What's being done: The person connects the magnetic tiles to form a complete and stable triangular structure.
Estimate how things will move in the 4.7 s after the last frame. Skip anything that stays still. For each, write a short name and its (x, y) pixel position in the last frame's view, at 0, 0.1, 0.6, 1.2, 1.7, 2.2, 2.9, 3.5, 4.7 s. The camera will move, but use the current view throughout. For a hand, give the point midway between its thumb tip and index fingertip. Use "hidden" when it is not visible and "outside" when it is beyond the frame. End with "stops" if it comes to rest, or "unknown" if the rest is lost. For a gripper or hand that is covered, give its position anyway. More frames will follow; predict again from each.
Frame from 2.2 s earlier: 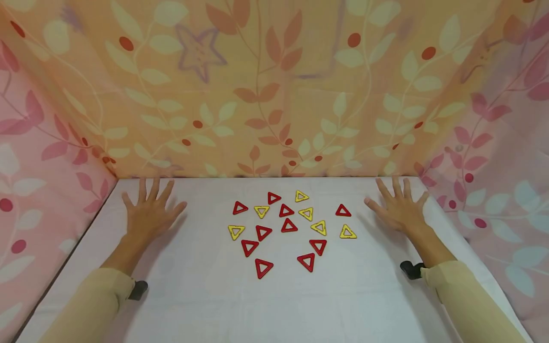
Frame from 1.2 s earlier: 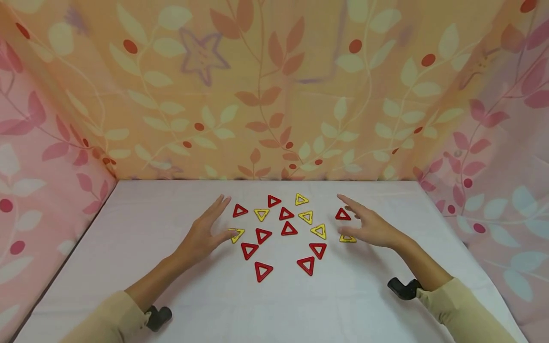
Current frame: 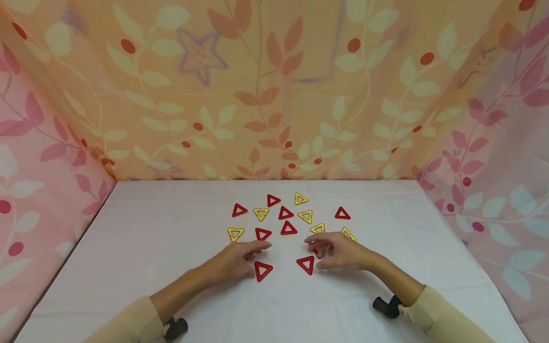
red triangular magnetic tile: (262, 271) (262, 271) (264, 270) (269, 269) (273, 268) (277, 266) (280, 263) stops
red triangular tile with yellow back: (306, 264) (306, 264) (306, 264) (305, 266) (302, 268) (299, 265) (297, 263) stops
left hand: (263, 260) (264, 262) (265, 264) (272, 264) (275, 262) (279, 260) (282, 258) (281, 258) (282, 250)
right hand: (309, 256) (309, 257) (306, 260) (303, 263) (300, 265) (297, 264) (295, 264) stops

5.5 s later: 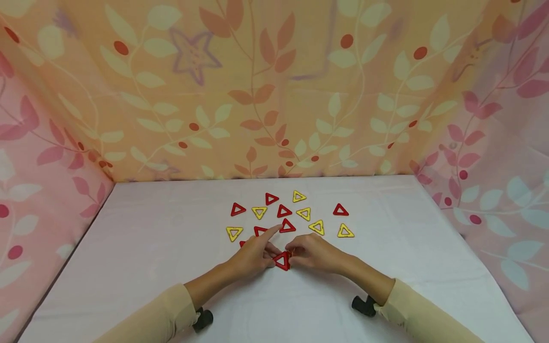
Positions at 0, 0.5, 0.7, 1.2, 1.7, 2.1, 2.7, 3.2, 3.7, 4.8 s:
red triangular magnetic tile: (244, 245) (244, 245) (244, 245) (244, 245) (247, 249) (252, 255) (262, 256) (267, 254) (270, 254) (274, 251)
left hand: (280, 246) (279, 248) (277, 246) (252, 235) (245, 241) (253, 250) (263, 250) (267, 247) (268, 246) (272, 245)

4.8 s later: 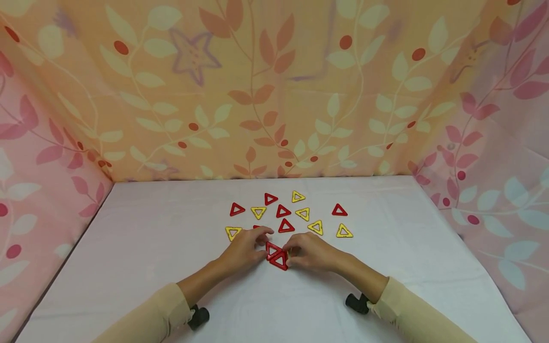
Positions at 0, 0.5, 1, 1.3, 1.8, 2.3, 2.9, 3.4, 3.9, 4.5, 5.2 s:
red triangular magnetic tile: (273, 251) (274, 251) (275, 252) (277, 253) (280, 255) (280, 254) (281, 256) (286, 255) stops
left hand: (271, 244) (272, 243) (274, 243) (276, 245) (281, 249) (278, 250) (275, 249) (281, 256) (282, 254) (261, 226) (261, 230)

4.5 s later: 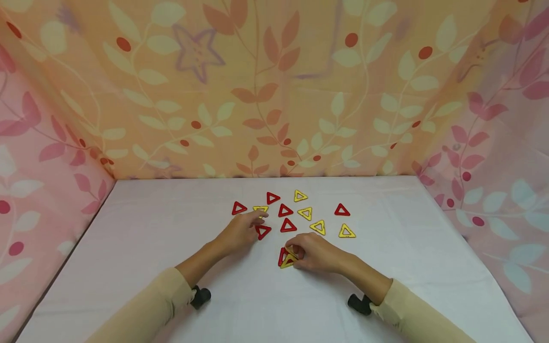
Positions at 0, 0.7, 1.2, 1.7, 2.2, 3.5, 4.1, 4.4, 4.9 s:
red triangular tile with yellow back: (262, 232) (263, 234) (261, 243) (262, 250) (266, 254) (272, 256) stops
left hand: (263, 226) (263, 230) (261, 239) (261, 243) (266, 248) (271, 249) stops

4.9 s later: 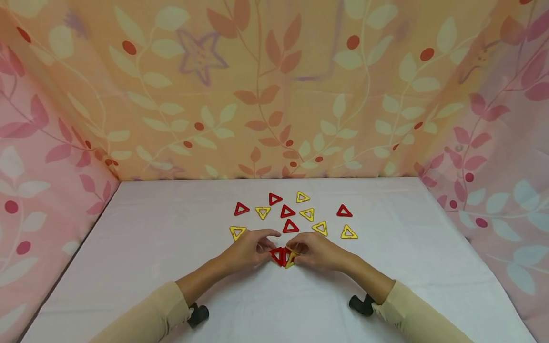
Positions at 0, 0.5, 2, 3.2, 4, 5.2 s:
red triangular magnetic tile: (286, 257) (286, 258) (289, 258) (289, 266) (291, 281) (292, 282)
red triangular tile with yellow back: (291, 259) (291, 259) (291, 259) (291, 267) (295, 283) (296, 284)
red triangular magnetic tile: (293, 252) (293, 252) (292, 252) (291, 261) (294, 276) (295, 277)
red triangular tile with yellow back: (278, 256) (281, 257) (285, 257) (284, 265) (286, 280) (287, 282)
left hand: (277, 248) (280, 247) (287, 250) (284, 263) (287, 277) (243, 227)
right hand: (289, 257) (289, 257) (288, 257) (294, 267) (296, 283) (327, 242)

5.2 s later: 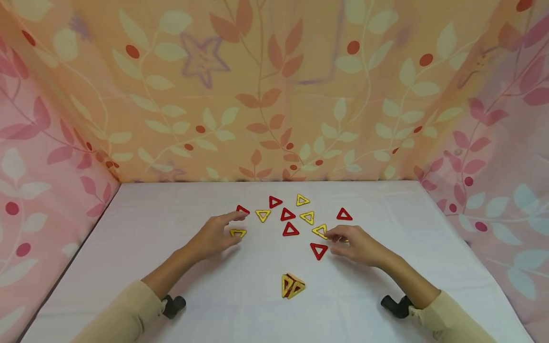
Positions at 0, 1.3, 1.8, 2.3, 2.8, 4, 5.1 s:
yellow triangular magnetic tile: (238, 234) (244, 238) (254, 242) (264, 246) (272, 248) (282, 250) (286, 250)
red triangular magnetic tile: (318, 251) (315, 248) (310, 248) (305, 248) (301, 247) stops
left hand: (243, 229) (244, 233) (254, 238) (265, 241) (272, 244) (282, 245) (286, 245)
right hand: (327, 245) (313, 250) (307, 251) (302, 250) (299, 250) stops

